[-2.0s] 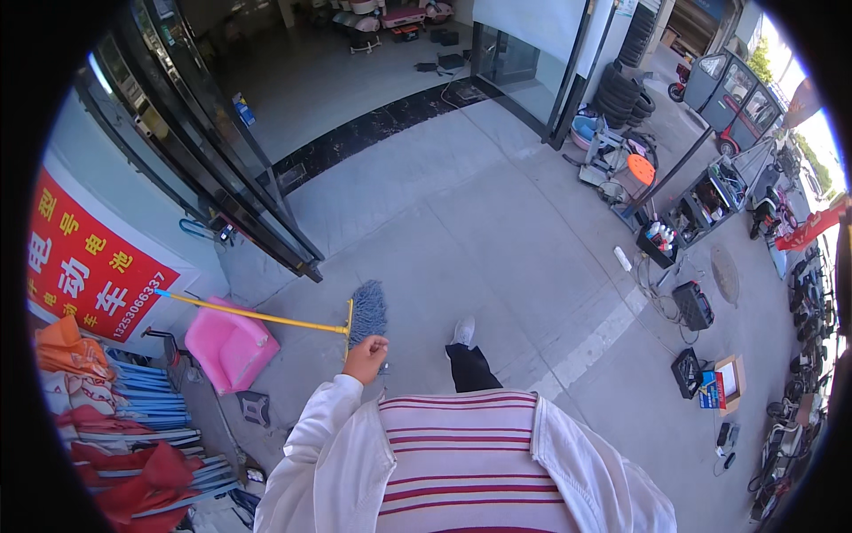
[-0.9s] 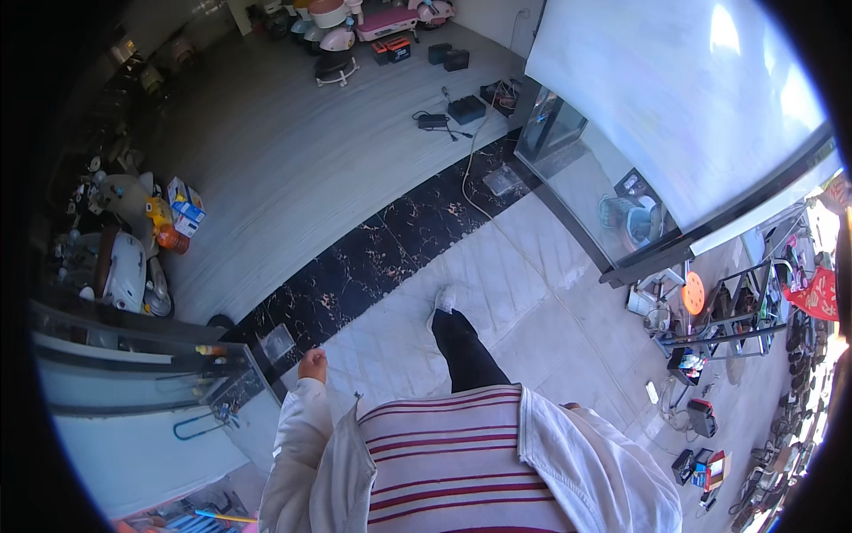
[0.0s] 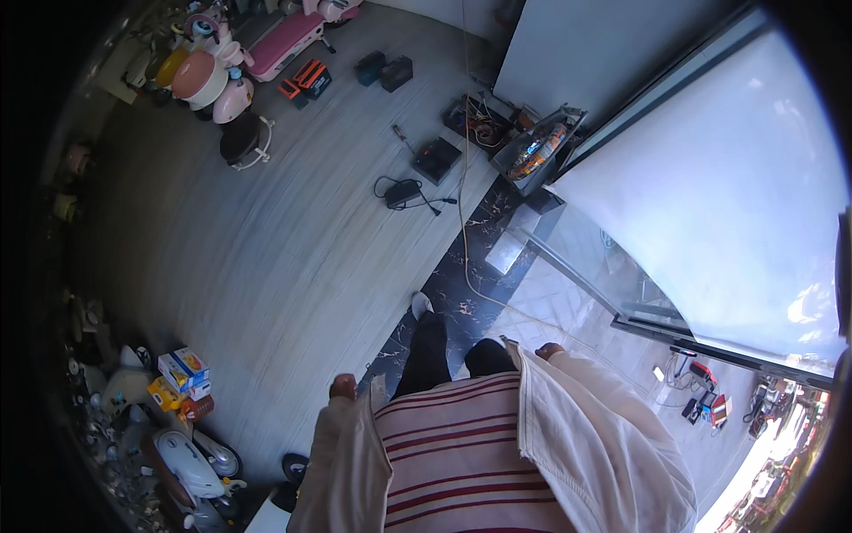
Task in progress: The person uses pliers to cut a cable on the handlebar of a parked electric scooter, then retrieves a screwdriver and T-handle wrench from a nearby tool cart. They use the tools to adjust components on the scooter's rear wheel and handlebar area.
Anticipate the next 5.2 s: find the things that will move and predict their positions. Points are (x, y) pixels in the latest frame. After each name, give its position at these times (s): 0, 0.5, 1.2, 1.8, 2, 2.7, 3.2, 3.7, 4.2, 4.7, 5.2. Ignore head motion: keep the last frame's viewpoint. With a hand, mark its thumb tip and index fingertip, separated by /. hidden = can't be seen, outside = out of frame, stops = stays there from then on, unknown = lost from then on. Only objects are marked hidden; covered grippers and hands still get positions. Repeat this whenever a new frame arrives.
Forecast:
small blue double-ended screwdriver tool: hidden hidden hidden (463, 124) (465, 124) (443, 165) (395, 297) (434, 426) outside outside outside
left hand: (352, 376)/(353, 378) (332, 268)/(333, 272) (387, 148)/(385, 149) (368, 118)/(370, 113) (368, 116)/(370, 112) (369, 127)/(367, 124) (478, 100)/(469, 100) (520, 222)/(520, 215) (561, 370)/(559, 365) outside outside
right hand: (534, 349)/(538, 353) (504, 258)/(502, 265) (486, 136)/(483, 142) (457, 124)/(461, 128) (459, 125)/(462, 127) (437, 169)/(453, 162) (393, 287)/(403, 299) (381, 460)/(373, 443) outside outside outside

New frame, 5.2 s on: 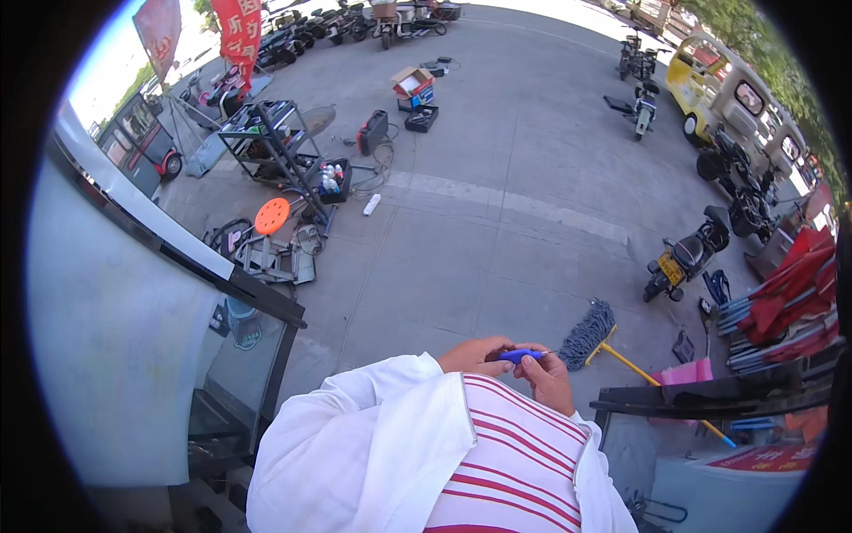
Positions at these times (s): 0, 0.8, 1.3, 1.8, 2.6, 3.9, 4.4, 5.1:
small blue double-ended screwdriver tool: (519, 356) (510, 149) (435, 99) (366, 90) (288, 80) (272, 112) (277, 116) (339, 82)
orange T-handle driver: hidden hidden hidden hidden hidden hidden (270, 86) (399, 54)
left hand: (513, 364)/(516, 350) (518, 150)/(513, 154) (443, 99)/(436, 103) (370, 84)/(370, 91) (291, 78)/(295, 80) (273, 113)/(276, 115) (277, 115)/(280, 117) (346, 79)/(346, 82)
right hand: (528, 356)/(520, 347) (518, 137)/(511, 139) (440, 90)/(439, 93) (385, 61)/(385, 67) (301, 65)/(300, 68) (235, 124)/(236, 125) (270, 84)/(268, 85) (403, 52)/(399, 55)

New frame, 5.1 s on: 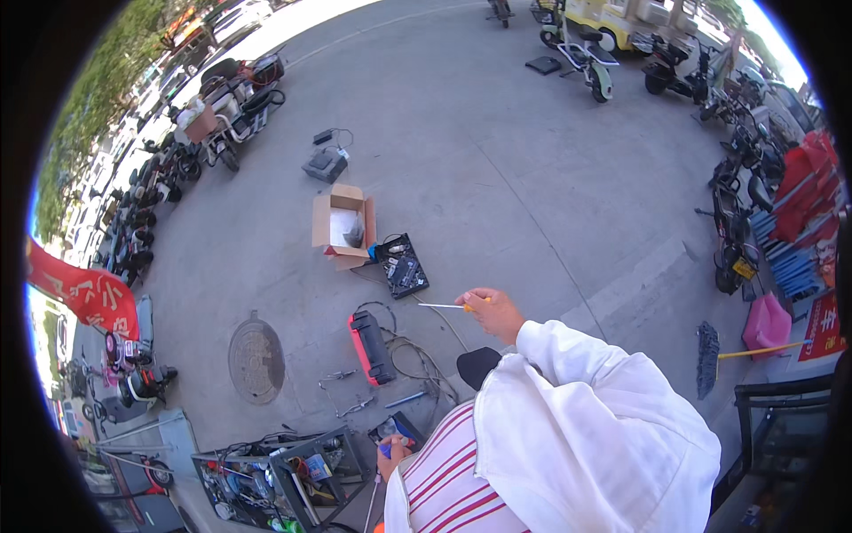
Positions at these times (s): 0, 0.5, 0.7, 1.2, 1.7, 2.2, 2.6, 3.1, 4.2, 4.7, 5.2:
small blue double-ended screwdriver tool: (386, 449) (520, 285) (586, 235) (646, 181) (674, 221) (633, 357) (574, 428) (535, 497) (417, 528) (413, 524) (403, 521)
orange T-handle driver: (463, 306) (648, 241) (688, 223) (708, 256) (694, 289) (633, 378) (568, 437) (528, 501) (411, 524) (408, 520) (397, 516)
left hand: (393, 436)/(397, 437) (520, 266)/(523, 274) (590, 220)/(589, 229) (654, 190)/(650, 198) (683, 229)/(683, 237) (645, 379)/(627, 395) (580, 456)/(569, 458) (534, 516)/(523, 517) outside outside/(407, 531) outside/(396, 528)
right hand: (468, 295)/(460, 305) (652, 236)/(641, 238) (695, 223)/(685, 221) (714, 261)/(707, 255) (697, 291)/(693, 291) (636, 362)/(638, 386) (504, 445)/(504, 454) (372, 403)/(376, 407) (256, 491)/(260, 490) (245, 494)/(251, 493) (235, 461)/(237, 458)

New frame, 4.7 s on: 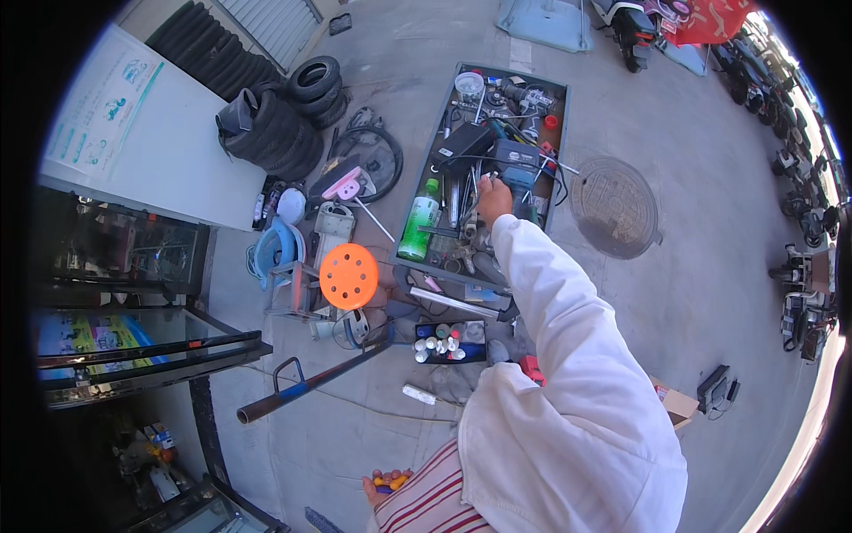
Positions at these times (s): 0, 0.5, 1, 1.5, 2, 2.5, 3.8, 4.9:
small blue double-ended screwdriver tool: (383, 489) (388, 483) (398, 475) (423, 483) outside outside outside outside
orange T-handle driver: (389, 481) (391, 479) (402, 474) (430, 461) (440, 498) outside outside outside
steel T-handle socket wrench: (541, 173) (541, 173) (528, 183) (556, 88) outside outside outside outside
left hand: (358, 478)/(375, 475) (364, 471)/(382, 468) (375, 461)/(393, 458) (388, 478)/(403, 473) outside outside outside outside
right hand: (484, 177)/(481, 185) (535, 178)/(536, 177) (555, 156)/(562, 162) (583, 120)/(576, 138) (368, 521)/(395, 527) outside outside outside

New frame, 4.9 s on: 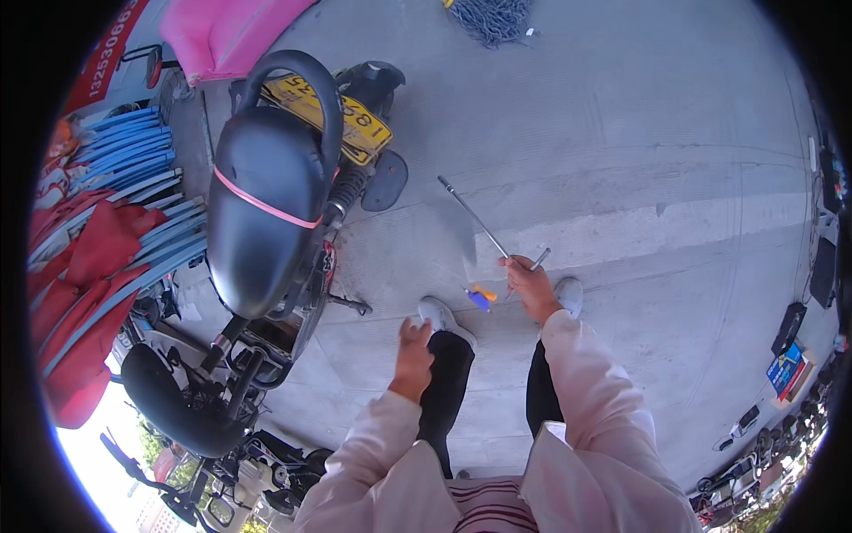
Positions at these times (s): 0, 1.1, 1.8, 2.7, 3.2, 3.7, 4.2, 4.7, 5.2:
steel T-handle socket wrench: (487, 232) (444, 203) (444, 211) (437, 208) (430, 208) (436, 200) (435, 201) (431, 195) (430, 196)
left hand: (419, 339)/(406, 324) (167, 314)/(179, 312) (142, 301)/(158, 297) (170, 307)/(142, 299) (172, 309)/(142, 308) (181, 309)/(161, 310) (245, 298)/(258, 299) (487, 205)/(466, 212) (485, 212)/(475, 213)
right hand: (509, 259)/(500, 266) (464, 222)/(458, 232) (456, 225)/(452, 231) (448, 229)/(448, 232) (441, 231)/(441, 235) (453, 222)/(452, 219) (450, 218)/(454, 219) (463, 221)/(464, 216) (460, 224)/(459, 217)

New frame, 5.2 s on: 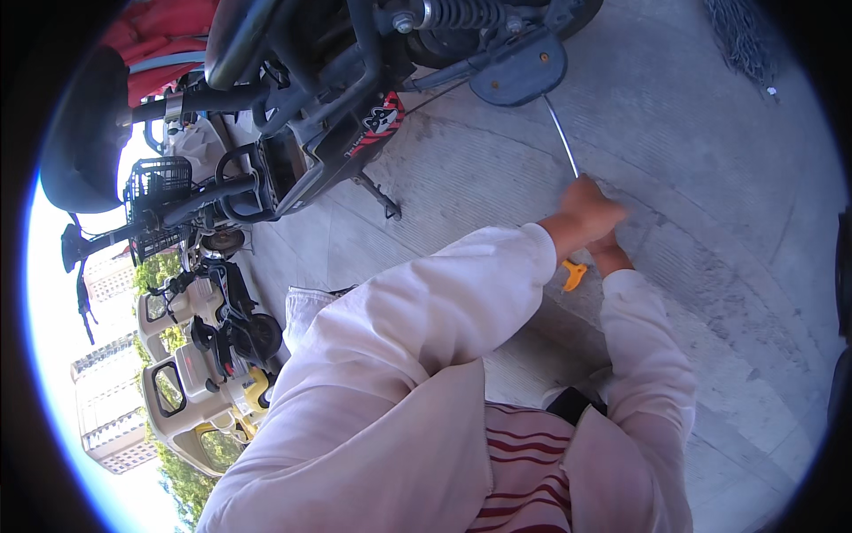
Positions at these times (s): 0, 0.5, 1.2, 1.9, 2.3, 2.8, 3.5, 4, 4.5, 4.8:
small blue double-ended screwdriver tool: (507, 247) (507, 247) (507, 247) (507, 247) (507, 247) (507, 247) (507, 247) (507, 247) (544, 249) (565, 251)
steel T-handle socket wrench: (563, 140) (566, 143) (567, 136) (575, 144) (573, 145) (575, 142) (575, 143) (599, 145) (601, 152) (601, 152)
left hand: (616, 210)/(600, 204) (578, 190)/(584, 176) (586, 160)/(590, 167) (364, 215)/(398, 207) (323, 214)/(355, 209) (313, 201)/(349, 199) (316, 201)/(354, 199) (317, 205)/(359, 204) (349, 187)/(391, 191) (424, 183)/(456, 192)
right hand: (572, 202)/(578, 193) (587, 201)/(597, 183) (577, 188)/(579, 185) (588, 189)/(585, 190) (582, 189)/(593, 192) (590, 188)/(593, 192) (587, 180)/(600, 188) (620, 194)/(624, 189) (512, 243)/(516, 240) (573, 249)/(575, 244)

